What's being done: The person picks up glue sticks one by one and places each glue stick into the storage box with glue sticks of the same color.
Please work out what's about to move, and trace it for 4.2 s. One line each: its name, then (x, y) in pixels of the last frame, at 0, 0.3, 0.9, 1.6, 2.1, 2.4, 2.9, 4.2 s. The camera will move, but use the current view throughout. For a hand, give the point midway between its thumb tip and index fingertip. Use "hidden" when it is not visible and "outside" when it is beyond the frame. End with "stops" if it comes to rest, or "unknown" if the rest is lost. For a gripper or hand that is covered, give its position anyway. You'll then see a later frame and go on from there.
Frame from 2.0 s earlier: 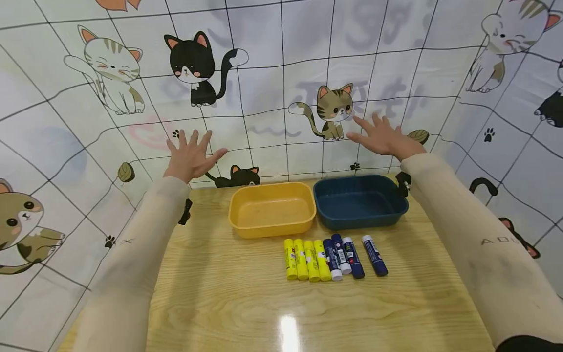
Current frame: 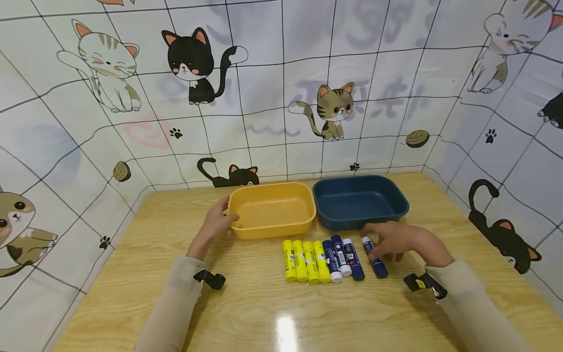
blue glue stick: (375, 257) (375, 257) (377, 257) (372, 244) (370, 223) (371, 203) (372, 181) (380, 198)
right hand: (367, 247) (367, 250) (370, 252) (366, 240) (363, 218) (366, 197) (368, 180) (378, 192)

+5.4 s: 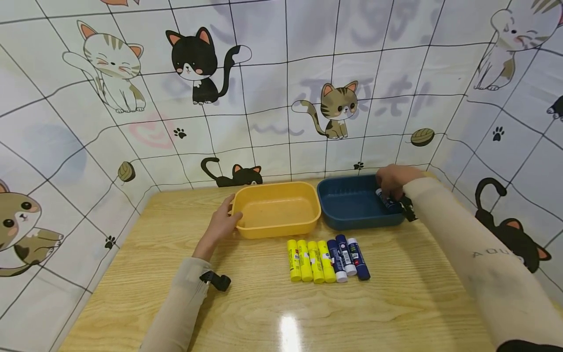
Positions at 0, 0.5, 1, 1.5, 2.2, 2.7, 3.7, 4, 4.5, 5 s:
blue glue stick: (358, 259) (358, 259) (358, 259) (358, 259) (358, 259) (358, 258) (367, 259) (368, 259) (369, 255) (369, 248)
right hand: (386, 192) (373, 185) (355, 198) (355, 238) (352, 252) (353, 253) (361, 255) (362, 256) (363, 252) (365, 246)

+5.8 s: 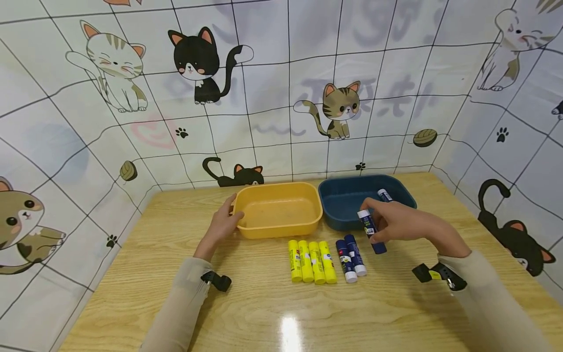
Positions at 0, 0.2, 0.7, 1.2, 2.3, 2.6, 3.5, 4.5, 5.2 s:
blue glue stick: (372, 232) (370, 224) (369, 201) (369, 185) (376, 181) (374, 183) (379, 196) (379, 201) (376, 202)
right hand: (367, 229) (366, 222) (365, 199) (367, 185) (375, 179) (374, 183) (378, 191) (378, 196) (369, 193)

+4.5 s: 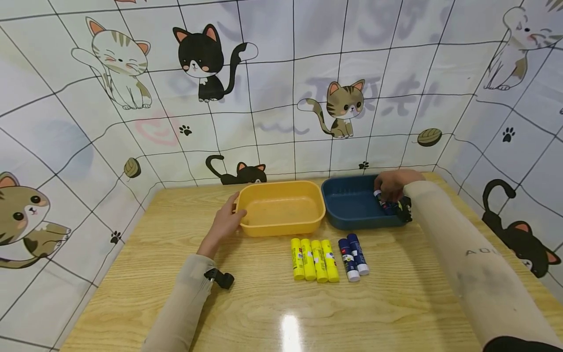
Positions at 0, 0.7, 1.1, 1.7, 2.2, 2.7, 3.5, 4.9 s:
right hand: (381, 195) (373, 193) (364, 213) (359, 240) (355, 249) (355, 251) (353, 251) (350, 243)

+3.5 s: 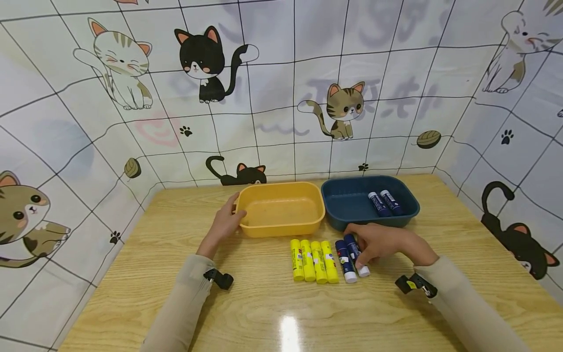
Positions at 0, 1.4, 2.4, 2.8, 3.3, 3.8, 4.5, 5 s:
blue glue stick: (356, 255) (353, 247) (352, 232) (357, 210) (362, 187) (365, 189) (371, 195) (373, 200)
right hand: (352, 253) (350, 245) (347, 228) (355, 204) (357, 183) (363, 185) (368, 190) (370, 194)

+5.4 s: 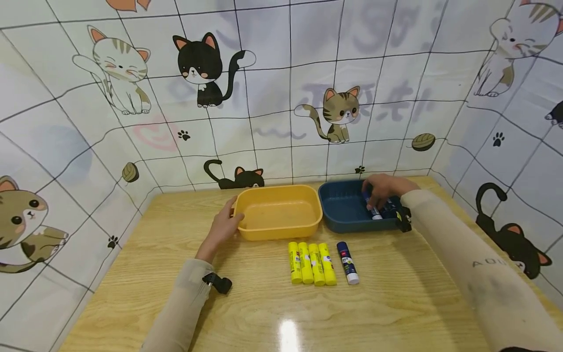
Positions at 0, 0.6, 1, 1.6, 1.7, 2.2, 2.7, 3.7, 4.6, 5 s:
right hand: (368, 199) (372, 202) (372, 201) (365, 195) (363, 197) (356, 214) (348, 235) (345, 245) (342, 252) (344, 257)

